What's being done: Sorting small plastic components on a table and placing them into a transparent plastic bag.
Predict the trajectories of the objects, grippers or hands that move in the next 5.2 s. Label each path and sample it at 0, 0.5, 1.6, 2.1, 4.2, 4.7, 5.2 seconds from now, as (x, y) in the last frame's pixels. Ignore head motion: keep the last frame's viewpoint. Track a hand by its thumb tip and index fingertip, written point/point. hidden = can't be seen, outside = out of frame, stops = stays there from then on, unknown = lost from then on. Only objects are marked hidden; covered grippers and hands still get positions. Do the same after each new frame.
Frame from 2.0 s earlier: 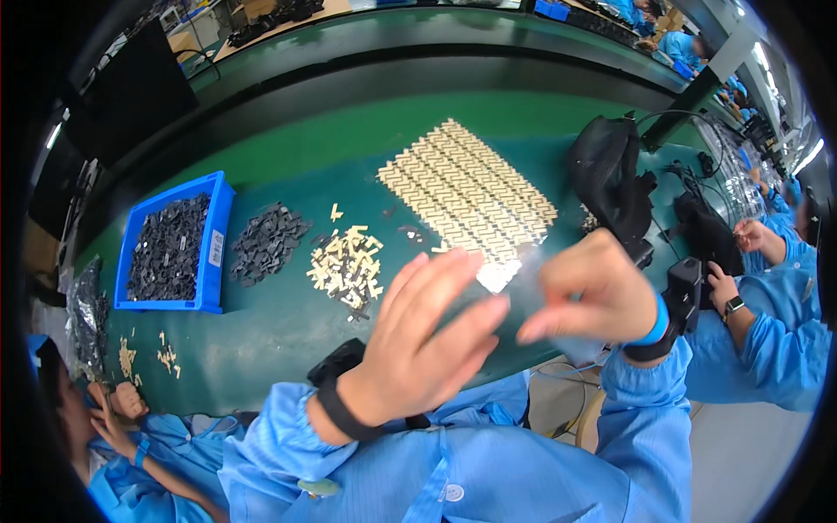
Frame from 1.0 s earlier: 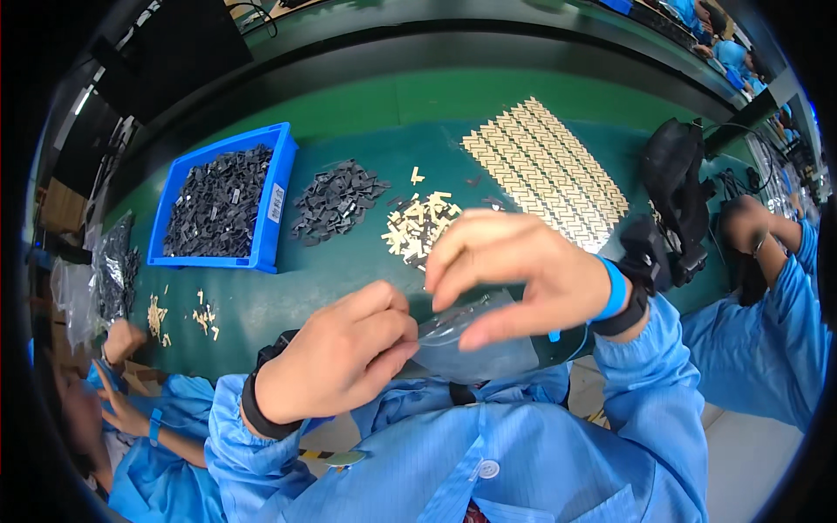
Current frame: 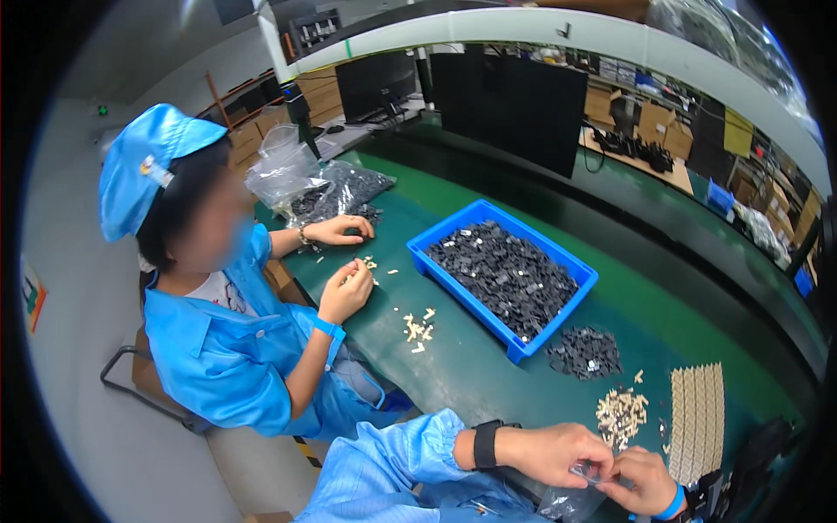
transparent zip plastic bag: (573, 497) (558, 479) hidden hidden hidden hidden hidden
left hand: (586, 485)/(601, 477) (566, 466)/(576, 462) (546, 450)/(544, 445) (537, 449)/(537, 440) unknown
right hand: (601, 494)/(605, 479) (583, 483)/(590, 478) (570, 463)/(571, 457) (573, 462)/(575, 457) (571, 453)/(568, 434) (569, 453)/(574, 442) (569, 452)/(575, 443)

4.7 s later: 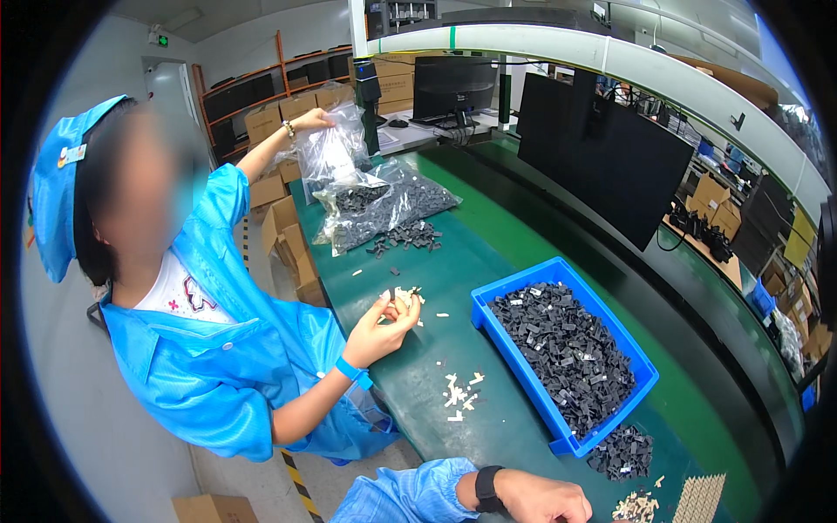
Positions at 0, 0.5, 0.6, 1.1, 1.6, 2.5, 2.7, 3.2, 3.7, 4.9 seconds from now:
bunch of small beige and black components: (637, 507) (637, 507) (637, 507) (637, 507) (637, 507) (627, 515) (626, 514) (626, 513) (643, 517) outside
right hand: outside outside outside outside outside/(682, 513) outside/(635, 498) outside/(638, 495) (617, 516)/(631, 508) (637, 516)/(634, 509) outside

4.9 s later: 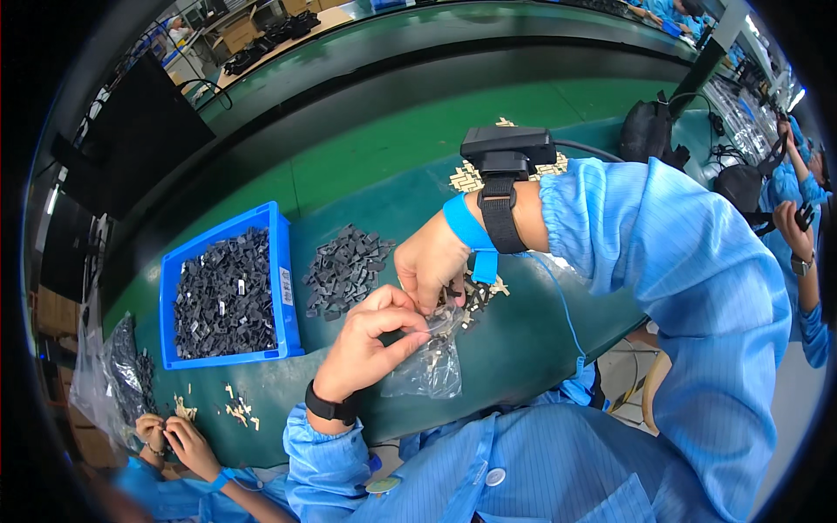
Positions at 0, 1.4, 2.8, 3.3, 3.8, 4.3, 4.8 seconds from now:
transparent zip plastic bag: (429, 360) (401, 342) (403, 334) (419, 338) (419, 344) (407, 358) (413, 364)
bunch of small beige and black components: (449, 301) (438, 296) (439, 280) (467, 245) (409, 286) (427, 306) (429, 310)
left hand: (427, 343)/(426, 333) (370, 393)/(369, 378) (366, 362)/(362, 348) (384, 359)/(387, 347) (398, 347)/(397, 337) (409, 337)/(399, 331) (412, 338)/(400, 328)
right hand: (428, 318)/(434, 316) (452, 339)/(419, 294) (443, 283)/(461, 271) (440, 217)/(448, 231) (374, 260)/(384, 278) (397, 305)/(404, 315) (393, 332)/(401, 332)

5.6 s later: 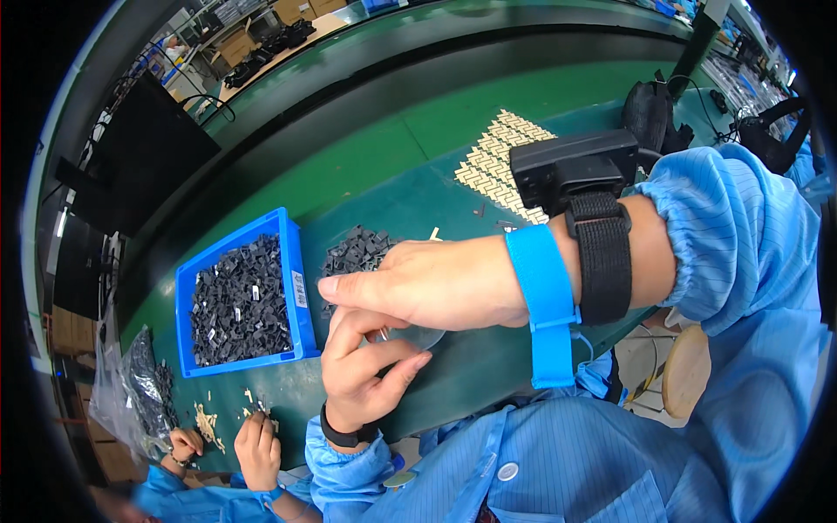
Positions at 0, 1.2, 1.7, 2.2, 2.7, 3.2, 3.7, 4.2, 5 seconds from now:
transparent zip plastic bag: (416, 340) (382, 393) (397, 398) (405, 401) (413, 396) (436, 403) (439, 352) stops
bunch of small beige and black components: hidden (465, 282) (465, 282) (433, 289) (458, 290) (458, 291) (457, 291) (456, 256) (406, 279)
left hand: (424, 358)/(408, 348) (336, 434)/(319, 409) (350, 437)/(337, 416) (361, 441)/(346, 418) (371, 432)/(356, 414) (389, 435)/(381, 418) (416, 358)/(403, 348) (423, 323)/(420, 314) (430, 320)/(428, 309)
right hand: (315, 290)/(366, 348) (482, 307)/(469, 238) (500, 325)/(480, 242) (437, 324)/(410, 297) (467, 316)/(443, 286) (459, 309)/(456, 280) (457, 306)/(469, 283) (432, 250)/(450, 250) (383, 261)/(405, 266)

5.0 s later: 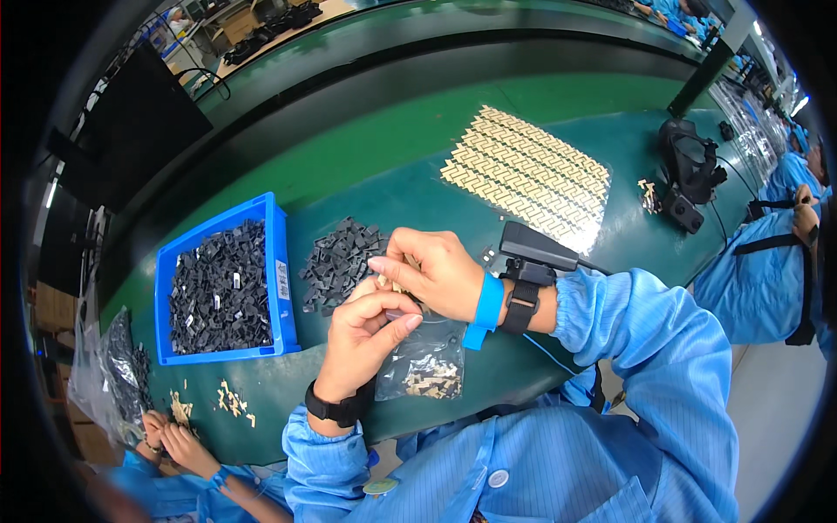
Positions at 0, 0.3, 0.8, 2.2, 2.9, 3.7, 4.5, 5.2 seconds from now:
transparent zip plastic bag: (424, 360) (422, 359) (425, 359) (378, 306) (360, 324) hidden (377, 327) (382, 326)
bunch of small beige and black components: (396, 278) (419, 297) (427, 311) (475, 287) stops
sheet of beige adhesive pieces: (528, 175) (528, 175) (528, 175) (528, 175) (528, 175) (528, 175) (528, 175) (514, 191)
left hand: (419, 323)/(418, 312) (411, 319)/(411, 306) (418, 333)/(416, 319) (379, 351)/(366, 339) (321, 375)/(310, 362) unknown
right hand: (373, 257)/(396, 264) (394, 286)/(412, 290) (412, 313)/(438, 313) (483, 280)/(473, 252) (474, 312)/(451, 293) (538, 237)/(537, 229) (510, 229)/(508, 215) (512, 287)/(504, 258)

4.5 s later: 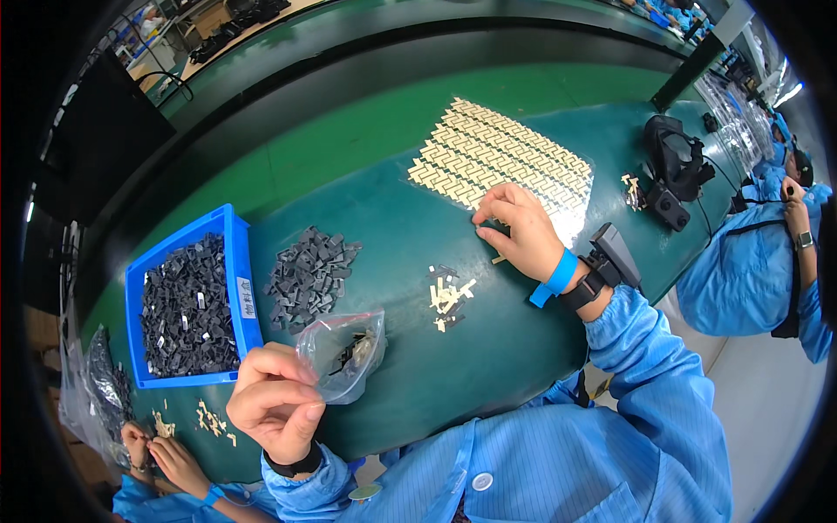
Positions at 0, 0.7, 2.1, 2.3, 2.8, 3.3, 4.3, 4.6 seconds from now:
transparent zip plastic bag: (343, 356) (348, 354) (370, 395) (389, 367) (384, 360) stops
bunch of small beige and black components: (449, 297) (449, 297) (456, 304) (453, 299) (449, 296) (444, 274) (472, 291) (454, 297)
sheet of beige adhesive pieces: (504, 163) (489, 198) (500, 184) stops
left hand: (324, 411)/(310, 393) (338, 411)/(319, 393) (327, 442)/(318, 424) (352, 411)/(342, 395) (360, 384)/(348, 372) (372, 391)/(364, 377) (365, 405)/(355, 388) (362, 404)/(352, 386)
right hand: (485, 232)/(482, 217) (489, 295)/(479, 265) (465, 326)/(440, 282) (463, 317)/(445, 283) (476, 310)/(469, 298) (449, 265)/(438, 263) (498, 298)/(500, 278) (471, 306)/(463, 289)

